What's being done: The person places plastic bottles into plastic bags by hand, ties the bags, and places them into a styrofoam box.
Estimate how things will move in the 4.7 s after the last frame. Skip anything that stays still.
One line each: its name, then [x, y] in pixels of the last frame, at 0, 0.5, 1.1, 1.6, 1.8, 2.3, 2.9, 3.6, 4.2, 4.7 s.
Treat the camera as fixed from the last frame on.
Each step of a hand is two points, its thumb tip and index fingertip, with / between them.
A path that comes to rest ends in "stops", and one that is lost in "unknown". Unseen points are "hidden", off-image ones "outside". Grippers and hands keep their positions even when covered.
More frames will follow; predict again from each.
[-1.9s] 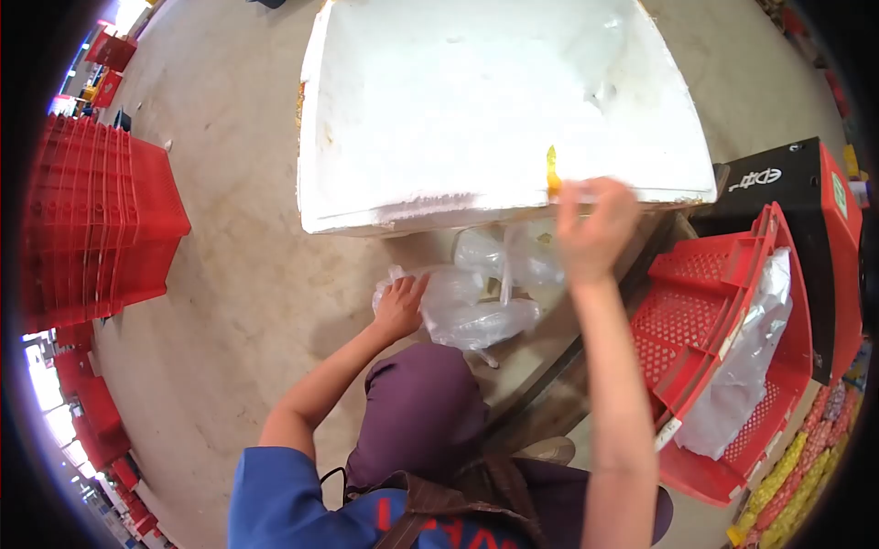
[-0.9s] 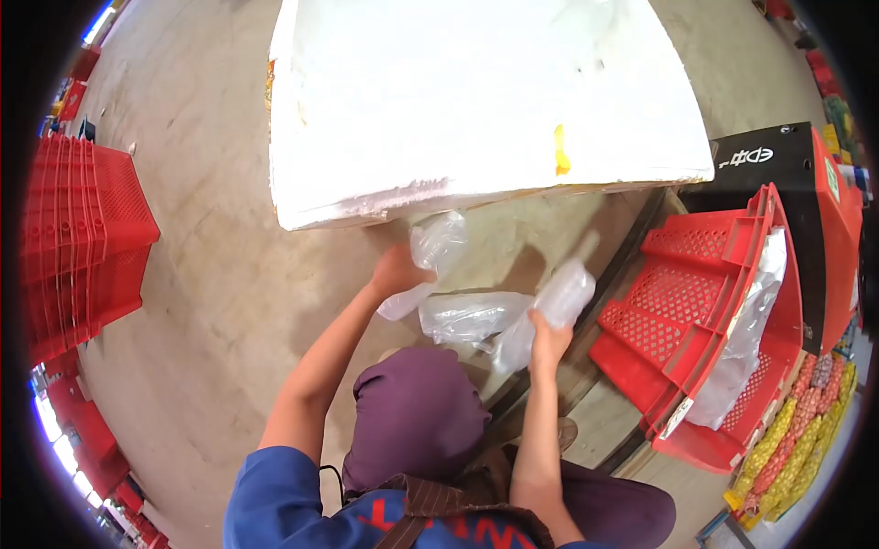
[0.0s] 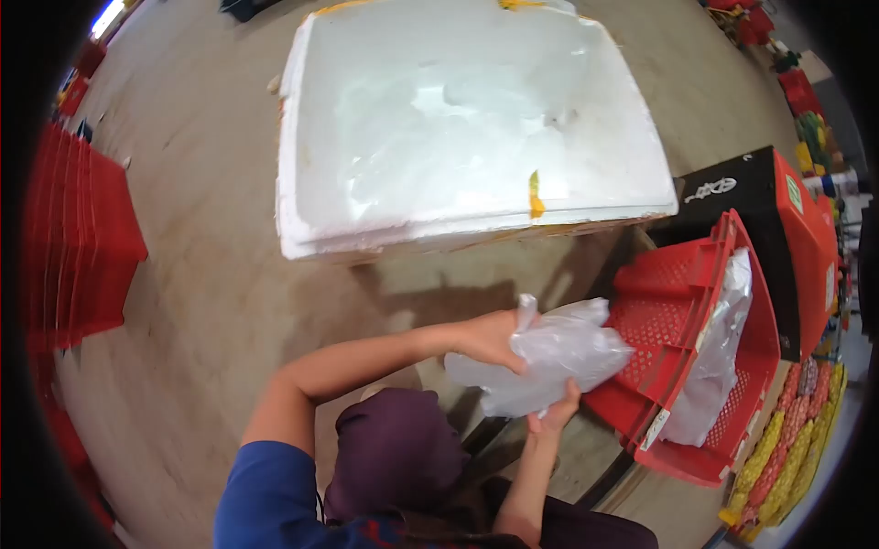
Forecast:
bottle tied in clear plastic bag: [536, 336] [823, 141] hidden hidden hidden hidden hidden hidden hidden hidden
bottle tied in clear plastic bag: [552, 354] [736, 52] hidden hidden hidden hidden hidden hidden hidden hidden
clear plastic bag: hidden [794, 384] [736, 339] [845, 304] [801, 400] [805, 386] [759, 435] [756, 446] [744, 394] [735, 401]
frosted plastic bottle: hidden hidden hidden hidden hidden hidden [715, 354] [763, 440] [783, 413] [749, 418]

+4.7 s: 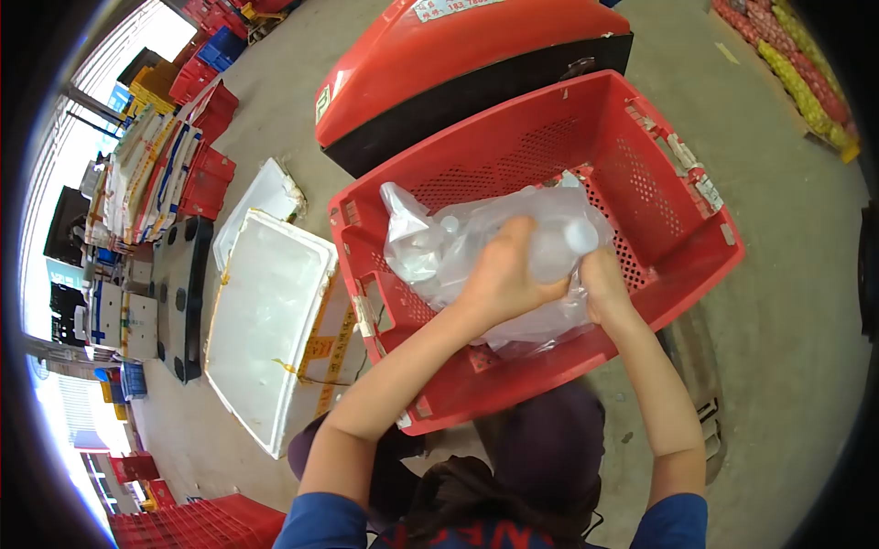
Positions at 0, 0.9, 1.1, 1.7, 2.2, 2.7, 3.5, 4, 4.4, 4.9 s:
clear plastic bag: [515, 261] [510, 272] [509, 274] [494, 262] [498, 259] [397, 336] [256, 363] [337, 322] [344, 326] [412, 286]
frosted plastic bottle: [536, 258] [521, 279] [518, 284] [505, 272] [520, 255] [397, 342] [255, 369] [336, 329] [342, 332] [419, 291]

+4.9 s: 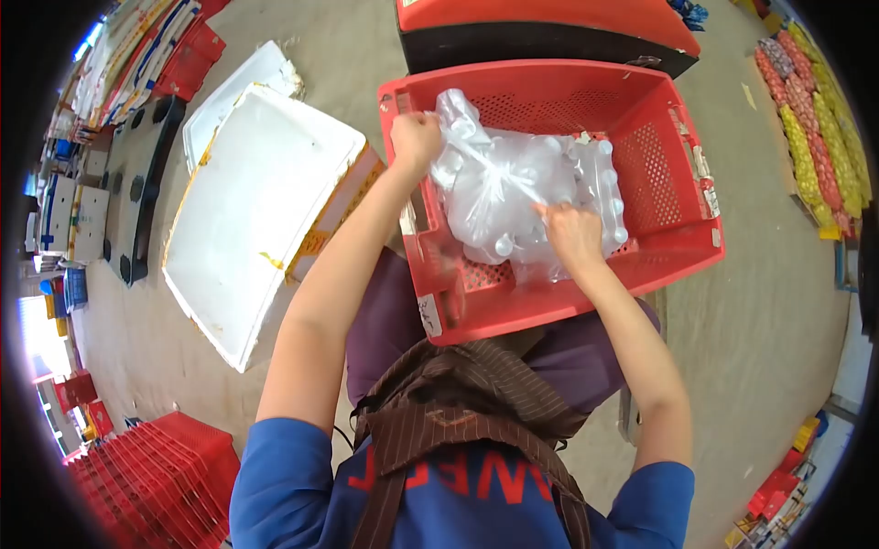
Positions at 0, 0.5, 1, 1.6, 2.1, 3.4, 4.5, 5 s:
clear plastic bag: [494, 192] [493, 194] [490, 195] [477, 182] [322, 239] [342, 307] stops
frosted plastic bottle: [501, 199] [500, 198] [489, 198] [477, 186] [319, 238] [342, 310] stops
clear plastic bag: [457, 121] [457, 121] [457, 121] [457, 121] [457, 121] [463, 170] [545, 159] [711, 205]
left hand: [438, 111]/[436, 118] [497, 140]/[500, 142] [506, 125]/[518, 148] [531, 189]/[510, 202] [328, 264]/[328, 225] [425, 158]/[430, 145] [499, 63]/[490, 92] [570, 187]/[590, 176]
right hand: [535, 192]/[549, 193] [507, 140]/[502, 156] [517, 147]/[516, 142] [505, 179]/[511, 177] [342, 294]/[346, 224] [463, 171]/[484, 118] [662, 164]/[603, 142] [752, 210]/[743, 204]

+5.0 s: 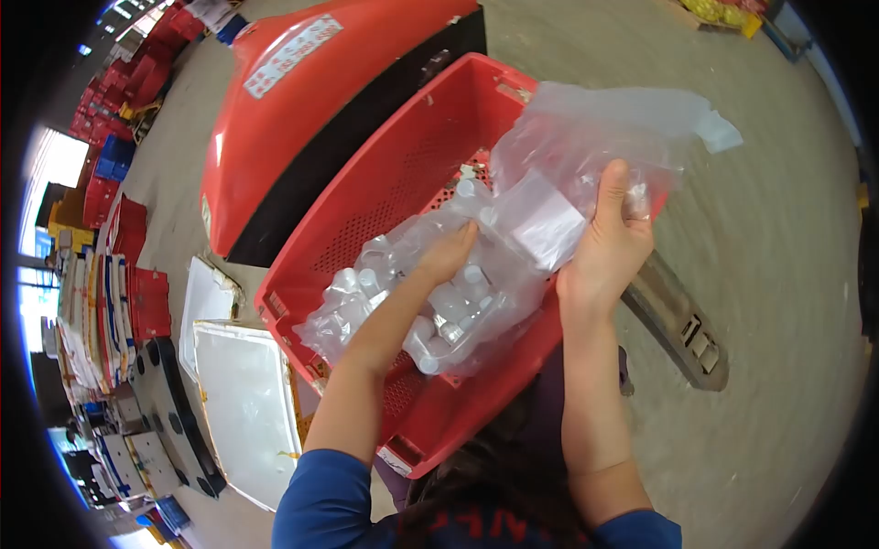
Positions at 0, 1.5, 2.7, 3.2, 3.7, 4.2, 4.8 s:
clear plastic bag: [597, 165] [329, 343] [388, 292] [344, 333] [342, 329] [373, 332] [387, 312]
frosted plastic bottle: hidden [244, 450] [366, 332] [312, 374] [305, 373] [339, 361] [367, 338]
left hand: [463, 252]/[474, 225] [224, 449]/[219, 419] [363, 370]/[347, 352] [177, 349]/[166, 324] [251, 352]/[247, 344] [293, 328]/[284, 308] [309, 291]/[318, 298]
right hand: [623, 165]/[608, 163] [317, 337]/[297, 327] [410, 195]/[414, 186] [308, 300]/[324, 300] [299, 317]/[279, 267] [312, 290]/[320, 300] [366, 302]/[379, 300]

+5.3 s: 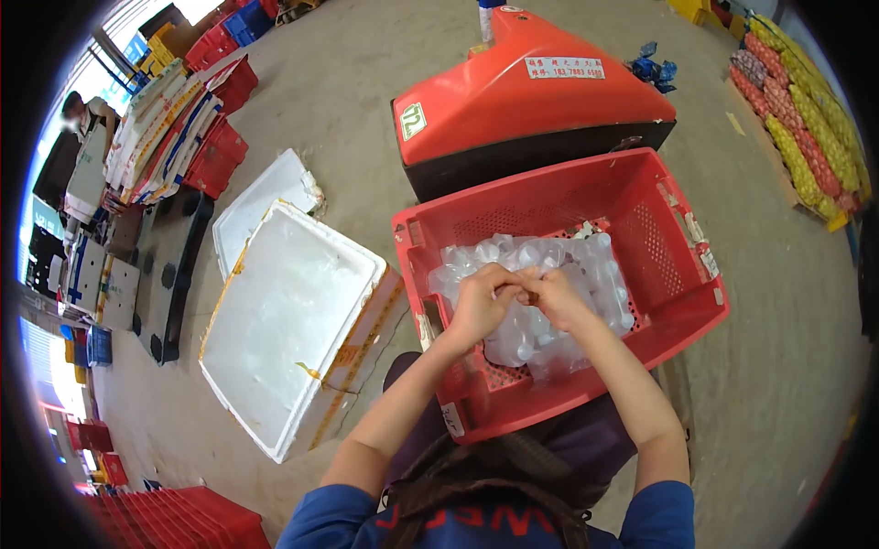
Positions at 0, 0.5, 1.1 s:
clear plastic bag: [515, 309] [509, 308] [411, 301]
frosted plastic bottle: [515, 316] [510, 316] [416, 303]
left hand: [518, 290]/[515, 267] [501, 252]/[506, 265] [477, 357]/[424, 265]
right hand: [519, 277]/[510, 280] [525, 277]/[525, 273] [379, 323]/[399, 337]

